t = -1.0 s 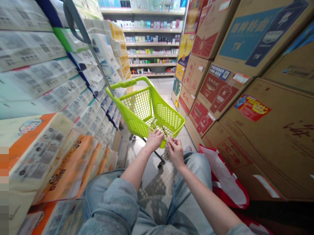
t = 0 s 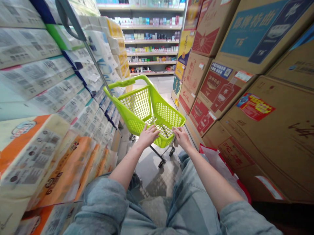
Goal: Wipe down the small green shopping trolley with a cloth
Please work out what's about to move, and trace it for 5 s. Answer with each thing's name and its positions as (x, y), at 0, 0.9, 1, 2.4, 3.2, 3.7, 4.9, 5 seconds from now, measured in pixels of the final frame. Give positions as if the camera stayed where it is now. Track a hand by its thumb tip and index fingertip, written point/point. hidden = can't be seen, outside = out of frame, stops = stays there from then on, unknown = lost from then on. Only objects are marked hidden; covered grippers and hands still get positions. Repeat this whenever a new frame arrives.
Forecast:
grey cleaning cloth: (176, 138) (168, 151) (169, 150) (170, 152) (163, 158) (162, 151) (178, 135) (177, 135)
right hand: (175, 132)/(171, 132) (170, 145)/(167, 141) (171, 145)/(168, 142) (172, 146)/(169, 144) (165, 148)/(163, 147) (167, 140)/(165, 141) (180, 128)/(177, 126) (180, 129)/(177, 126)

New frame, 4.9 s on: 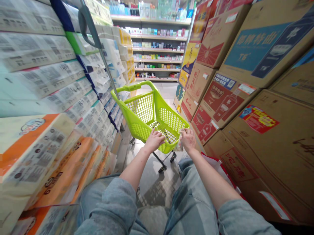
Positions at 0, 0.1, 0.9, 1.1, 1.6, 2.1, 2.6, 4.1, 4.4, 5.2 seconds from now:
small green shopping trolley: (153, 119) (153, 119) (153, 118) (154, 118) (153, 120) (152, 122) (150, 126) (152, 129) stops
grey cleaning cloth: (181, 142) (180, 142) (172, 149) (173, 149) (174, 147) (172, 143) (173, 141) (179, 139) (183, 138) (165, 139)
left hand: (165, 142)/(165, 140) (165, 142)/(165, 140) (159, 135)/(160, 131) (158, 132)/(159, 130) (164, 133)/(161, 134) (165, 134)/(163, 136) (157, 135)/(156, 135) (146, 134)/(140, 136) stops
right hand: (183, 135)/(180, 133) (182, 136)/(179, 133) (176, 145)/(173, 143) (178, 145)/(176, 143) (181, 142)/(180, 143) (179, 140)/(177, 139) (177, 138)/(177, 137) (184, 134)/(184, 133) (189, 133)/(187, 131) (169, 136)/(166, 129)

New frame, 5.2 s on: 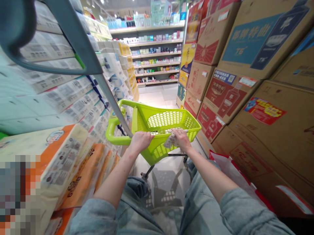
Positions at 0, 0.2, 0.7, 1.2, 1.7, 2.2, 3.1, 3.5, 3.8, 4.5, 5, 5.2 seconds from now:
grey cleaning cloth: (170, 139) (181, 138) (168, 138) (177, 138) (176, 143) (178, 147) (180, 145) (179, 144) (176, 147) (172, 148) (172, 146) (172, 145)
right hand: (175, 136)/(170, 129) (186, 133)/(182, 127) (171, 136)/(170, 133) (183, 136)/(180, 135) (179, 140)/(178, 136) (182, 147)/(181, 142) (184, 142)/(182, 139) (184, 140)/(182, 136) (181, 144)/(179, 141) (176, 144)/(175, 141) (172, 145)/(174, 140) (169, 147)/(173, 141)

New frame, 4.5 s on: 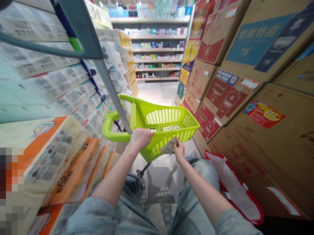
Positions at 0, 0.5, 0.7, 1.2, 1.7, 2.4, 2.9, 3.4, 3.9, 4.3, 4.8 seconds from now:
grey cleaning cloth: (169, 146) (169, 144) (169, 143) (168, 143) (172, 135) (180, 127) (161, 132) (165, 131) (154, 124) (165, 125) (179, 129)
left hand: (153, 133)/(147, 136) (153, 133)/(148, 136) (154, 133)/(148, 136) (154, 134)/(148, 136) (154, 133)/(148, 136) (154, 133)/(148, 136) (151, 135)/(150, 135) (133, 127)/(128, 124) (141, 124)/(135, 122) (145, 125)/(139, 129) (148, 126)/(142, 128)
right hand: (173, 142)/(173, 139) (170, 143)/(172, 138) (166, 145)/(170, 139) (167, 144)/(169, 138) (173, 135)/(172, 128) (180, 131)/(178, 131) (162, 135)/(160, 133) (164, 132)/(163, 131) (155, 130)/(153, 128) (166, 128)/(162, 125) (177, 126)/(181, 121)

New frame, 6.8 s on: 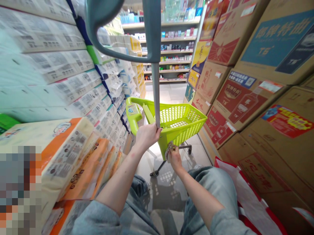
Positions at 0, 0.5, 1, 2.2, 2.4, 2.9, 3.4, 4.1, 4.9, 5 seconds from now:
small green shopping trolley: (166, 125) (167, 124) (166, 124) (165, 121) (165, 120) (165, 119) (165, 118) (164, 118) stops
grey cleaning cloth: (170, 150) (165, 144) (171, 135) (172, 137) (171, 146) (172, 139) (174, 137) (168, 127) (171, 86) (170, 92)
left hand: (160, 128)/(155, 130) (161, 128)/(156, 128) (158, 131)/(157, 127) (165, 127)/(157, 132) (166, 127)/(159, 132) (170, 125)/(163, 131) (168, 125)/(163, 131) (158, 120)/(157, 125) (156, 121)/(157, 128) (156, 121)/(157, 128)
right hand: (170, 150)/(167, 148) (171, 137)/(168, 134) (175, 127)/(171, 128) (165, 140)/(171, 134) (167, 144)/(171, 143) (167, 140)/(175, 134) (172, 140)/(175, 133) (171, 119)/(170, 116) (172, 72)/(176, 67) (172, 77)/(173, 75)

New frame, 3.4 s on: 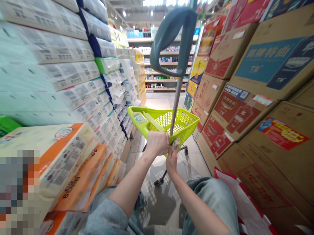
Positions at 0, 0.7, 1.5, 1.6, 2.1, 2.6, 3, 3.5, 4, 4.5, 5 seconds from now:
small green shopping trolley: (165, 127) (164, 127) (164, 129) (163, 129) (165, 128) (167, 128) (168, 128) (168, 130) (166, 128) (161, 129) (159, 131)
grey cleaning cloth: (173, 146) (168, 136) (171, 98) (171, 104) (169, 136) (175, 142) (176, 139) (174, 144) (183, 143) (178, 144) (184, 146)
left hand: (168, 134)/(163, 139) (158, 128)/(157, 133) (157, 130)/(157, 136) (157, 130)/(157, 136) (157, 130)/(157, 136) (158, 130)/(158, 137) (159, 131)/(160, 138) (163, 133)/(163, 139) (173, 133)/(170, 136) (166, 130)/(168, 126) (152, 126)/(153, 127)
right hand: (171, 148)/(174, 142) (171, 128)/(170, 125) (173, 86)/(176, 82) (173, 91)/(174, 88) (168, 129)/(168, 125) (175, 135)/(174, 131) (175, 139)/(179, 129) (167, 150)/(178, 142) (179, 143)/(179, 132) (178, 145)/(176, 141) (179, 133)/(180, 143)

